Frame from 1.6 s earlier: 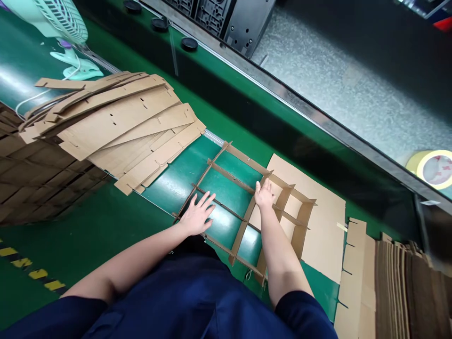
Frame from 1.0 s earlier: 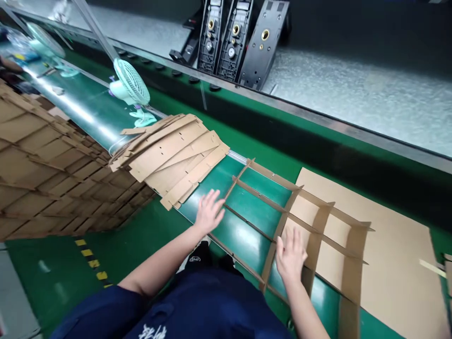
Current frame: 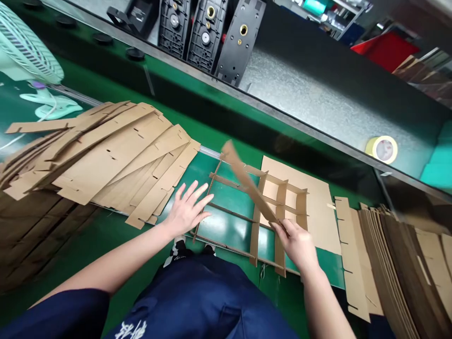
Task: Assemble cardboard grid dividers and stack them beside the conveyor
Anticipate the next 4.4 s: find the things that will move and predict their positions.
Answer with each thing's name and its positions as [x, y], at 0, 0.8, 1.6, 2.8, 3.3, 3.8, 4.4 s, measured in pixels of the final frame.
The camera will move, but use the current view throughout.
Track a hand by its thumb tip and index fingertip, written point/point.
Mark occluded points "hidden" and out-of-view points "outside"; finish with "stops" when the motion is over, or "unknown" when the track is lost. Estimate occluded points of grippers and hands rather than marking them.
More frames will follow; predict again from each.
short slotted cardboard strip: [251, 186] [238, 202] [234, 201] [235, 208] [236, 208] [235, 206] [236, 196]
left hand: [209, 215]/[215, 202] [217, 224]/[219, 207] stops
right hand: [273, 225]/[275, 228] [238, 212]/[237, 218] [233, 212]/[234, 216] [240, 168]/[252, 165] [246, 166]/[247, 165] [242, 164]/[251, 162] [228, 205]/[236, 193]

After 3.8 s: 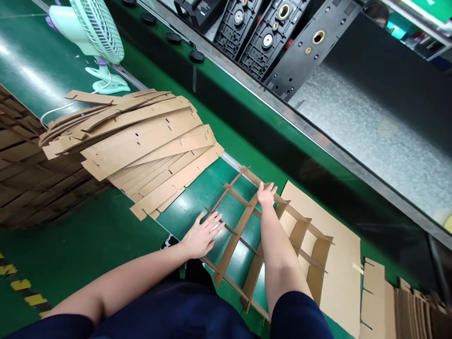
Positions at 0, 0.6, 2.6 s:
right hand: [263, 184]/[273, 184] [235, 228]/[247, 216] unknown

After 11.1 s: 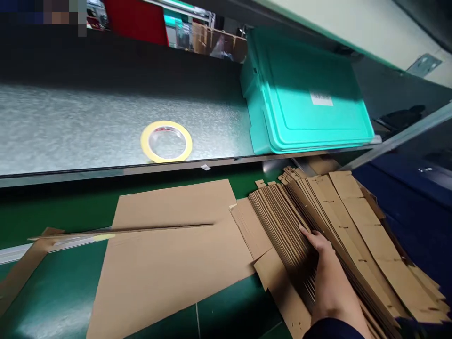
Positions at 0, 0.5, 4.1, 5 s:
long slotted cardboard strip: [314, 250] hidden [142, 261] [142, 261]
long slotted cardboard strip: hidden hidden [235, 210] [99, 321]

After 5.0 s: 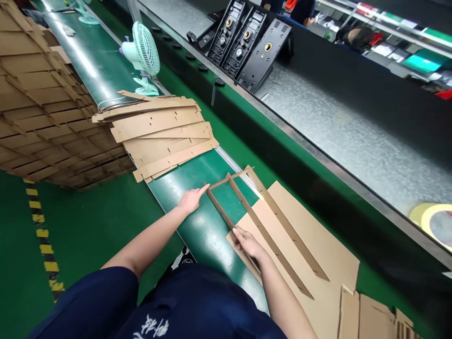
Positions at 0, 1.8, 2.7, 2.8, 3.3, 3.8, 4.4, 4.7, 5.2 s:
short slotted cardboard strip: [225, 180] [215, 188] [215, 185] [215, 185] [216, 185] [216, 187] [211, 172] [212, 152] [225, 173]
long slotted cardboard strip: [288, 224] [288, 224] [288, 224] [288, 224] [288, 224] [273, 221] [262, 227] [241, 271] [239, 248]
long slotted cardboard strip: [270, 237] [270, 237] [270, 237] [270, 237] [270, 237] [261, 227] [253, 227] [247, 258] [250, 231]
long slotted cardboard strip: [239, 237] [242, 241] [242, 241] [242, 241] [242, 241] [242, 241] [242, 229] [250, 248] [263, 224]
long slotted cardboard strip: hidden outside [227, 242] [226, 242] [226, 255] [227, 258] [229, 236] [259, 230] [277, 220]
left hand: [198, 197]/[209, 184] [184, 212]/[184, 201] [178, 209]/[182, 205] [178, 210]/[180, 202] [177, 212]/[184, 201] [179, 212]/[181, 201] [167, 184]/[159, 166] [215, 161]/[215, 138] [206, 196]/[204, 186]
right hand: [234, 228]/[231, 228] outside [219, 240]/[226, 243] [219, 241]/[224, 244] [224, 259]/[224, 249] [283, 272]/[295, 254] [281, 298]/[277, 289] [287, 298]/[275, 292] [295, 256]/[291, 248]

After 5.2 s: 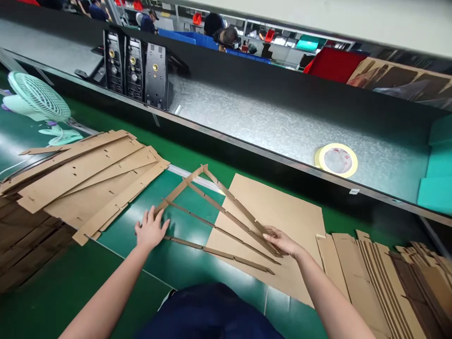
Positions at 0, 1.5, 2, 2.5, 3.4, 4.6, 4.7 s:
short slotted cardboard strip: [180, 188] [172, 203] stops
long slotted cardboard strip: [218, 253] [194, 262] [216, 274] [216, 274] [216, 274] [174, 260] [174, 260]
long slotted cardboard strip: [223, 232] [210, 237] [196, 230] stops
long slotted cardboard strip: [233, 218] [231, 215] [233, 216] [235, 217] [221, 210] stops
short slotted cardboard strip: [124, 200] [124, 200] [124, 200] [124, 195] [267, 267] [306, 277] [307, 275]
left hand: [167, 220]/[163, 211] [210, 283]/[215, 281] [167, 246]/[172, 237] [120, 206]/[112, 198] [224, 274]/[236, 268] [248, 322]/[259, 327] [248, 322]/[259, 327]
right hand: [265, 233]/[262, 227] [263, 253]/[260, 254] unknown

